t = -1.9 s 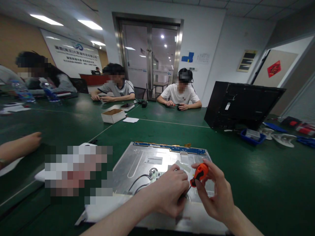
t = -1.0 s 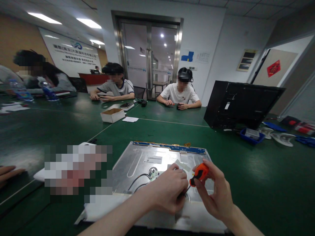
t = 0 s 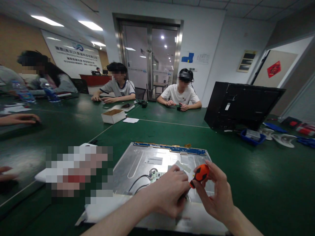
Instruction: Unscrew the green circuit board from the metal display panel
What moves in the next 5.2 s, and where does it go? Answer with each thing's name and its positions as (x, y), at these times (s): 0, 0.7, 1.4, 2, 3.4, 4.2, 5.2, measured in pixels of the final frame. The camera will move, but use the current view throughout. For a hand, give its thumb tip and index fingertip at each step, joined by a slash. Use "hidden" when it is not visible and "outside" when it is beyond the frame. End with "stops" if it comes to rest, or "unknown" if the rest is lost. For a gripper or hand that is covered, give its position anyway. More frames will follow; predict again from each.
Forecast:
right hand: (199, 179)/(205, 161) (197, 180)/(201, 165) (197, 180)/(201, 164) (196, 180)/(201, 164) (197, 181)/(200, 167) (198, 180)/(200, 161) (196, 180)/(203, 160)

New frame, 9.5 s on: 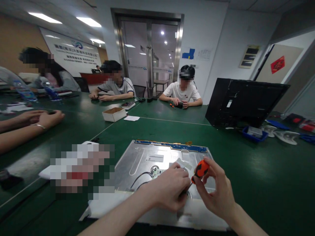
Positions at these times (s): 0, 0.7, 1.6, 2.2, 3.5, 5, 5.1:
right hand: (198, 176)/(204, 156) (196, 177)/(202, 154) (196, 178)/(203, 154) (199, 176)/(207, 152) (197, 177)/(204, 155) (198, 179)/(208, 161) (198, 179)/(209, 161)

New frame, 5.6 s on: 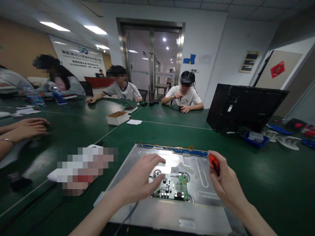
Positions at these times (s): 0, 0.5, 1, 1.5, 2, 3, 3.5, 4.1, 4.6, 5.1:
orange and black screwdriver: (215, 165) (213, 197) (221, 181) (249, 178) (270, 180) (277, 193) (277, 191) (268, 175) (252, 168) (277, 183)
metal display panel with green circuit board: (167, 182) (168, 185) (200, 186) (230, 182) (240, 181) (242, 179) (242, 180) (247, 179) (255, 177) (264, 176)
left hand: (162, 174)/(165, 167) (127, 189)/(128, 175) (159, 216)/(159, 181) (212, 224)/(195, 183) (233, 223)/(209, 180) unknown
right hand: (212, 169)/(206, 153) (210, 196)/(207, 197) (214, 175)/(218, 187) (240, 175)/(240, 179) (262, 176)/(260, 179) (272, 195)/(268, 195) (274, 197)/(269, 193) (254, 171)/(259, 178) (243, 168)/(249, 173) (266, 183)/(267, 185)

